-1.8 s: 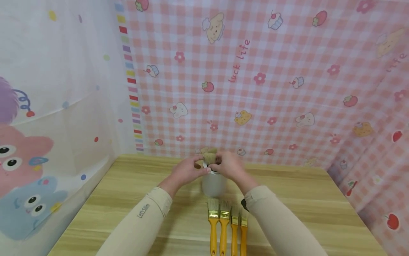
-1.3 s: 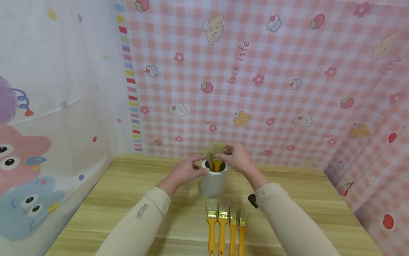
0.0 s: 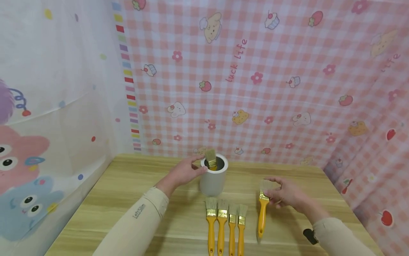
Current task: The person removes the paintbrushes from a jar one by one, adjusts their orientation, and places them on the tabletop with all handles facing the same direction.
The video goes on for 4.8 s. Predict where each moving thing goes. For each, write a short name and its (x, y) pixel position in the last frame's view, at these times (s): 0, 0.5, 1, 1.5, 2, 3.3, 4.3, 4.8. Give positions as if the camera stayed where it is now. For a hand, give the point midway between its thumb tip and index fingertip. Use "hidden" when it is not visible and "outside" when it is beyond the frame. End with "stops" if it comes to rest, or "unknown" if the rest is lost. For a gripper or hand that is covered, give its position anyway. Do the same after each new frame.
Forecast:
yellow-handled paintbrush: (263, 207) (258, 226) (255, 231) stops
right hand: (260, 182) (252, 200) (250, 207) (247, 207) (247, 208) (232, 160) (217, 149) (214, 150)

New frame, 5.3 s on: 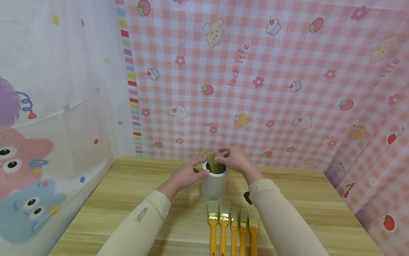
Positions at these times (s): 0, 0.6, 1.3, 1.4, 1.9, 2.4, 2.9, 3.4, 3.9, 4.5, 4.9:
yellow-handled paintbrush: (214, 166) (214, 166) (211, 162) (212, 162) (210, 163) (213, 162) (222, 152) (242, 144) (272, 170) (278, 220) (270, 234)
right hand: (216, 153) (215, 154) (211, 159) (210, 160) (210, 162) (211, 160) (222, 136) (246, 127) (271, 152) (275, 197) (265, 209)

